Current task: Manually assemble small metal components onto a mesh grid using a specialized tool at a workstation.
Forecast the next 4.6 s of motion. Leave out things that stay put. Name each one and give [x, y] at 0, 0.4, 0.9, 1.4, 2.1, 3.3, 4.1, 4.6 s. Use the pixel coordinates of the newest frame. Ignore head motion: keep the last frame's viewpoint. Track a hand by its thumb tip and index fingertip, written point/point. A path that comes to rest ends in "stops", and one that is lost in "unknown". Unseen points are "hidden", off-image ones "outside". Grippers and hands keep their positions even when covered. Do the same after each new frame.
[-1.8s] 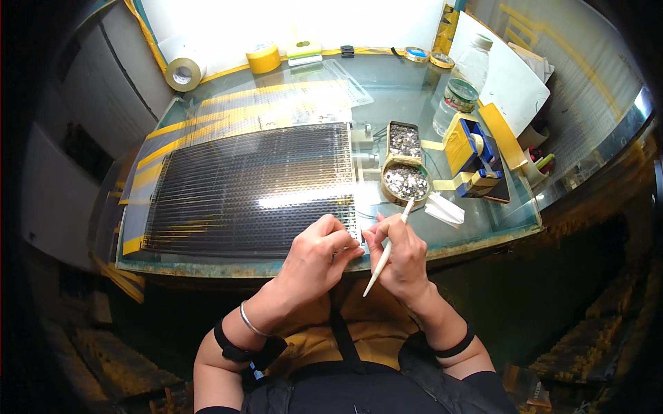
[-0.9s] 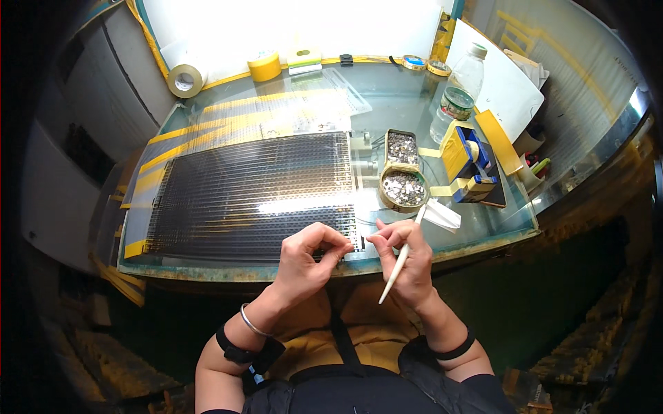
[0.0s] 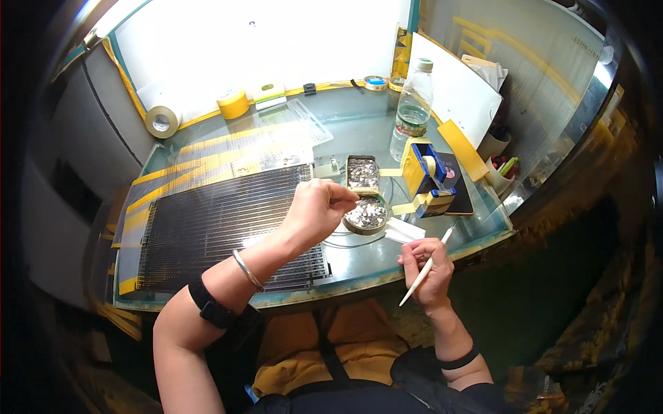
white-handled craft knife: [425, 270] [422, 272] [505, 276] [494, 283] [337, 247] [363, 268] [356, 300] [355, 299]
stack of dark metal mesh sheets: [230, 228] [230, 228] [230, 231] [224, 241] [227, 295] [250, 211] stops
left hand: [351, 205]/[353, 198] [345, 213]/[345, 206] [281, 307]/[276, 271] [295, 303]/[281, 284] [289, 374]/[293, 369] [303, 307]/[292, 279] [303, 310]/[298, 285] [302, 309]/[298, 288]
right hand: [404, 247]/[415, 250] [403, 251]/[414, 253] [500, 249]/[503, 254] [493, 258]/[495, 262] [312, 235]/[327, 234] [337, 248]/[334, 235] [332, 296]/[327, 290] [333, 296]/[327, 291]

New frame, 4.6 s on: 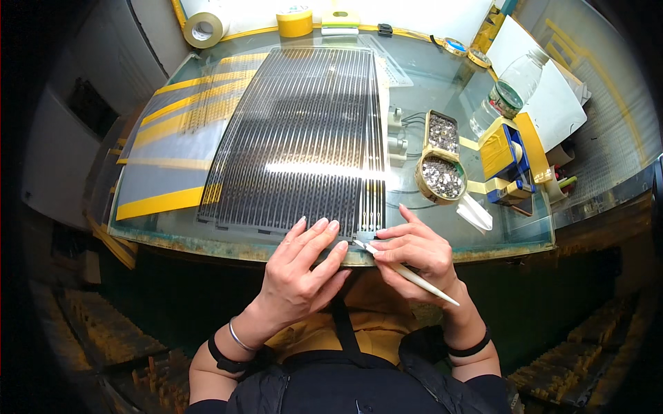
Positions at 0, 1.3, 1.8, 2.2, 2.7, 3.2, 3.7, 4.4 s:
white-handled craft knife: [408, 273] [391, 254] [389, 255] [393, 253] [388, 248] [395, 245] [391, 242] [425, 250]
left hand: [341, 271]/[344, 245] [350, 238]/[347, 233] [346, 226]/[349, 218] [345, 262]/[346, 244] [349, 261]/[348, 246] [352, 244]/[349, 235] [358, 233]/[351, 226] [352, 223]/[345, 220]
right hand: [381, 264]/[380, 257] [358, 245]/[365, 220] [359, 243]/[368, 215] [360, 240]/[362, 228] [368, 228]/[374, 229] [377, 227]/[381, 223] [376, 227]/[382, 221] [399, 220]/[410, 227]

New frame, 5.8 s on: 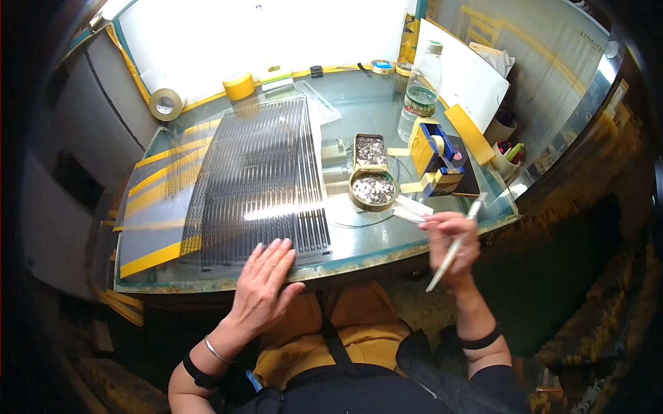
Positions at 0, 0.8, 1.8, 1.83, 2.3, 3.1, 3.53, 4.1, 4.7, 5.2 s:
white-handled craft knife: [455, 246] [489, 261] [375, 290] [376, 289] [379, 285] [373, 285] [371, 287] [386, 264] [358, 262] [359, 264]
left hand: [298, 283]/[292, 251] [281, 290]/[285, 275] [316, 290]/[316, 261] [316, 290]/[317, 261] [316, 289]/[318, 262] [317, 285]/[318, 265] [318, 286]/[319, 264] [323, 276]/[316, 260] [317, 257]/[316, 252] [311, 254]/[316, 244]
right hand: [430, 224]/[442, 224] [490, 239]/[493, 238] [352, 283]/[347, 274] [351, 283]/[347, 274] [352, 280]/[348, 274] [351, 278]/[350, 276] [349, 278]/[348, 276] [345, 256]/[348, 254] [330, 255]/[331, 239] [329, 256]/[332, 238]

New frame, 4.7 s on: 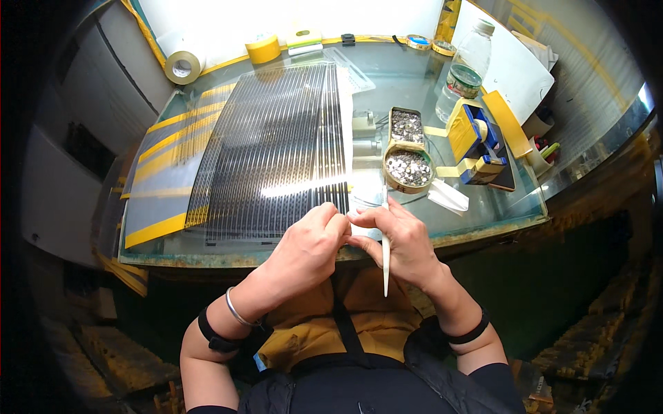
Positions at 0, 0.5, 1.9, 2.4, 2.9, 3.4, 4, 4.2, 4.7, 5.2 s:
white-handled craft knife: [385, 246] [386, 249] [382, 248] [400, 230] [390, 231] [388, 226] [480, 247] [517, 263] [533, 276] [525, 257]
left hand: [340, 237]/[341, 232] [334, 232]/[341, 223] [343, 261]/[347, 241] [342, 259]/[345, 243] [352, 234]/[346, 228] [353, 232]/[345, 228] [377, 171]/[371, 168] [406, 154]/[398, 148] [386, 176]/[388, 167] [208, 236]/[203, 219]
right hand: [356, 236]/[359, 219] [354, 237]/[360, 217] [360, 233]/[369, 237] [377, 206]/[387, 214] [370, 218]/[377, 218] [369, 217]/[377, 216] [452, 224]/[463, 228] [498, 237]/[507, 240] [527, 251]/[531, 255] [523, 237]/[527, 243]

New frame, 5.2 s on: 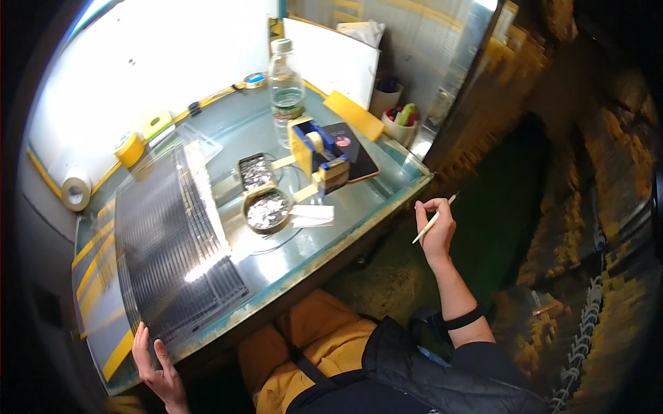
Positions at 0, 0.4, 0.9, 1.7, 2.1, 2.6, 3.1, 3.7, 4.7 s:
white-handled craft knife: [433, 219] [424, 244] [279, 322] [300, 259] [294, 265] [294, 267] [293, 268] [298, 263] [307, 246]
stack of dark metal mesh sheets: [174, 246] [174, 244] [182, 261] [150, 306] [175, 320] [178, 321] [181, 323] [189, 324] [174, 307]
left hand: [155, 340]/[145, 328] [199, 341]/[179, 325] [247, 375]/[242, 361] [141, 412]/[134, 400] outside/[143, 405] outside/[145, 403] outside/[143, 401] outside/[142, 406] [156, 399]/[154, 392]
right hand: [421, 204]/[428, 207] [400, 223]/[399, 214] [264, 324]/[247, 317] [273, 251]/[268, 242] [268, 260]/[265, 252] [269, 263]/[265, 255] [268, 262]/[264, 255] [269, 260]/[265, 249] [283, 241]/[278, 223]

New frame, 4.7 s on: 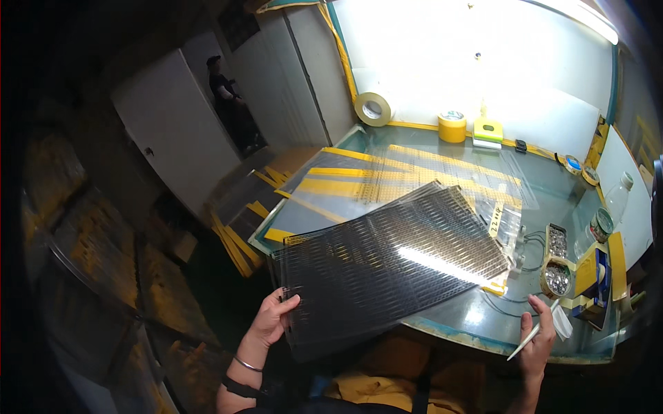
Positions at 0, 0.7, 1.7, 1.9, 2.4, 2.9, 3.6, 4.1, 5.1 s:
white-handled craft knife: [532, 332] [531, 325] [505, 327] [511, 330] [515, 333] [528, 341] [539, 340] [536, 337] [518, 257]
stack of dark metal mesh sheets: [388, 264] [390, 264] [337, 149] [389, 173] [436, 176] [425, 174] [421, 166] [419, 165] [394, 257]
clear plastic sheet: [456, 178] [456, 178] [456, 178] [456, 178] [456, 178] [456, 178] [443, 171] [442, 173] [424, 280]
left hand: [293, 293]/[297, 287] [301, 248]/[298, 244] [273, 227]/[273, 230] [383, 198]/[386, 197] [422, 222]/[431, 198] [409, 211]/[424, 190] [416, 189]/[426, 183] [418, 194]/[423, 190] [336, 289]/[345, 285]
right hand: [525, 314]/[533, 299] [522, 311]/[528, 299] [499, 312]/[510, 300] [506, 317]/[516, 305] [504, 319]/[516, 309] [513, 326]/[527, 305] [533, 325]/[542, 325] [525, 323]/[537, 325] [503, 314]/[511, 305]

